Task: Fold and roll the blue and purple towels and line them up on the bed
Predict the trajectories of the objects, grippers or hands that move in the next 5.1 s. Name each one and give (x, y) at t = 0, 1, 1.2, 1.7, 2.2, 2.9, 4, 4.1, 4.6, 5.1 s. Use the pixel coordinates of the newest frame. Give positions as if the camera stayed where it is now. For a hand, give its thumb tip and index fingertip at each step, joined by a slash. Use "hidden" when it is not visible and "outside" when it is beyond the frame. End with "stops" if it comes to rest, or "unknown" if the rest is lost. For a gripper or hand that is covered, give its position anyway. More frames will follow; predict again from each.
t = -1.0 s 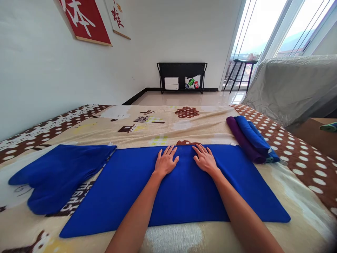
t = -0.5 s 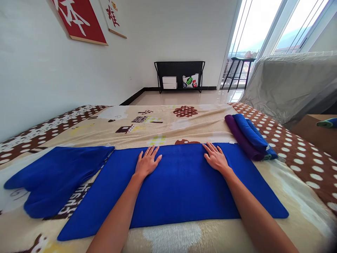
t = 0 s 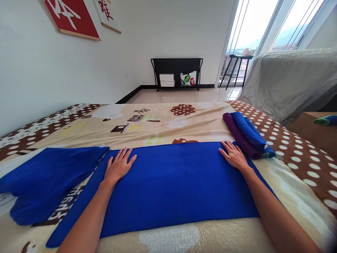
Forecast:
left hand: (135, 156)/(132, 148) (117, 157)/(111, 150) (116, 158)/(112, 152) (117, 158)/(116, 152) (117, 158)/(117, 151) (117, 158)/(117, 151) (120, 160)/(119, 153) stops
right hand: (220, 150)/(222, 142) (224, 147)/(227, 140) (225, 147)/(228, 140) (225, 148)/(227, 142) (224, 147)/(226, 140) (222, 145)/(225, 139) (226, 146)/(225, 143) (226, 146)/(225, 142) stops

